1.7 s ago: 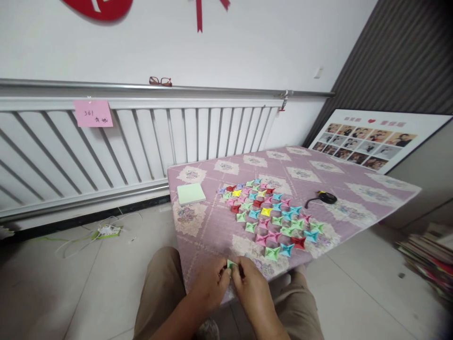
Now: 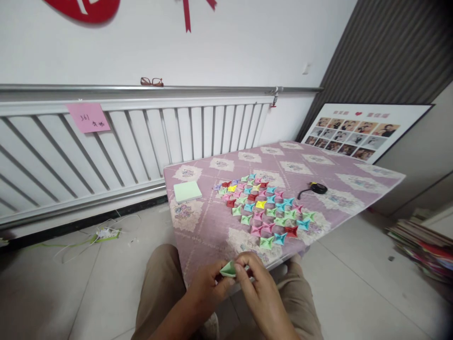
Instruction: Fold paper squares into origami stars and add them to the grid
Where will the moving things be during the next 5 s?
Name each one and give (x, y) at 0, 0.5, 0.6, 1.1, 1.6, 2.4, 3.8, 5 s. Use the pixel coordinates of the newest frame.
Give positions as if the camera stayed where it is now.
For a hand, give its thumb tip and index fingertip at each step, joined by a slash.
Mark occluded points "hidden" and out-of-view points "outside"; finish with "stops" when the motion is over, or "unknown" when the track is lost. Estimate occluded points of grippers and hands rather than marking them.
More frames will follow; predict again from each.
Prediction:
folded light green paper: (229, 270) (230, 268) (230, 270) (231, 271) (231, 271) (223, 277) (222, 266) (221, 264)
left hand: (234, 279)/(237, 279) (239, 276)/(236, 283) (239, 277)/(236, 283) (235, 273)/(231, 282) (233, 275)/(232, 284) (224, 266)/(221, 280) (215, 262)/(219, 265) (215, 258)/(219, 259)
right hand: (236, 265)/(236, 272) (233, 268)/(233, 282) (234, 265)/(235, 276) (234, 261)/(235, 265) (235, 259)/(235, 273) (225, 262)/(227, 277) (224, 258)/(224, 261) (228, 262)/(229, 264)

